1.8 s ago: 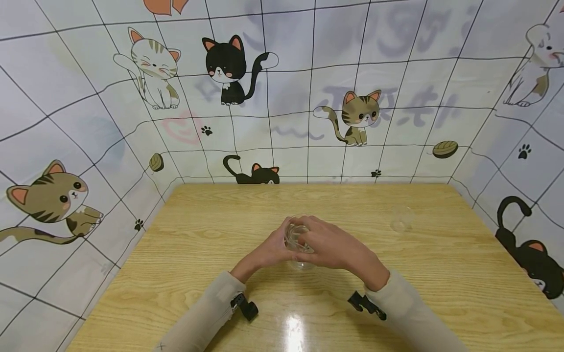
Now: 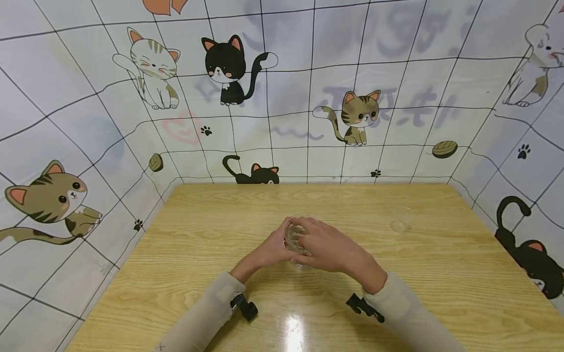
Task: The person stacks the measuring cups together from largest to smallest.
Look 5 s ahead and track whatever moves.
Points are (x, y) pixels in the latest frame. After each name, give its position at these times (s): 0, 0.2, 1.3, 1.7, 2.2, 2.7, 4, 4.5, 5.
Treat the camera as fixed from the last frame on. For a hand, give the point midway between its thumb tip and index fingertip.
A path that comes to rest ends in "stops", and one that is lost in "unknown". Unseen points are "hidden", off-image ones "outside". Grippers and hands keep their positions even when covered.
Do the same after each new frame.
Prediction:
right hand: (302, 258) (303, 260) (305, 262) (305, 263) (302, 265) (299, 259) (379, 205) (398, 212) (399, 221)

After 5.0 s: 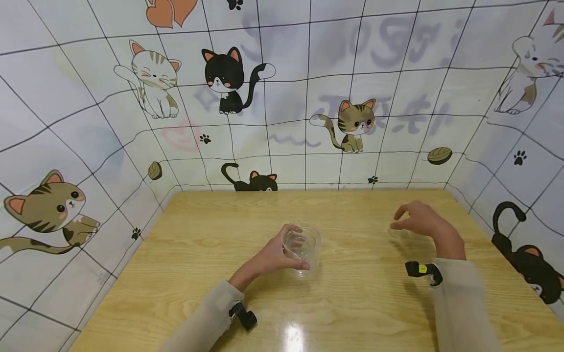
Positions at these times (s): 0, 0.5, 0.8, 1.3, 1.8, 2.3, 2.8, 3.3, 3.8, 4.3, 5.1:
small clear measuring cup: (398, 228) (399, 228) (399, 228) (399, 229) (399, 228) (397, 225) (400, 222) (397, 220) (395, 219) (394, 217) (391, 216)
right hand: (397, 224) (398, 227) (399, 230) (399, 230) (398, 228) (397, 221) (398, 218) (395, 216) (393, 216) (391, 216) (388, 216)

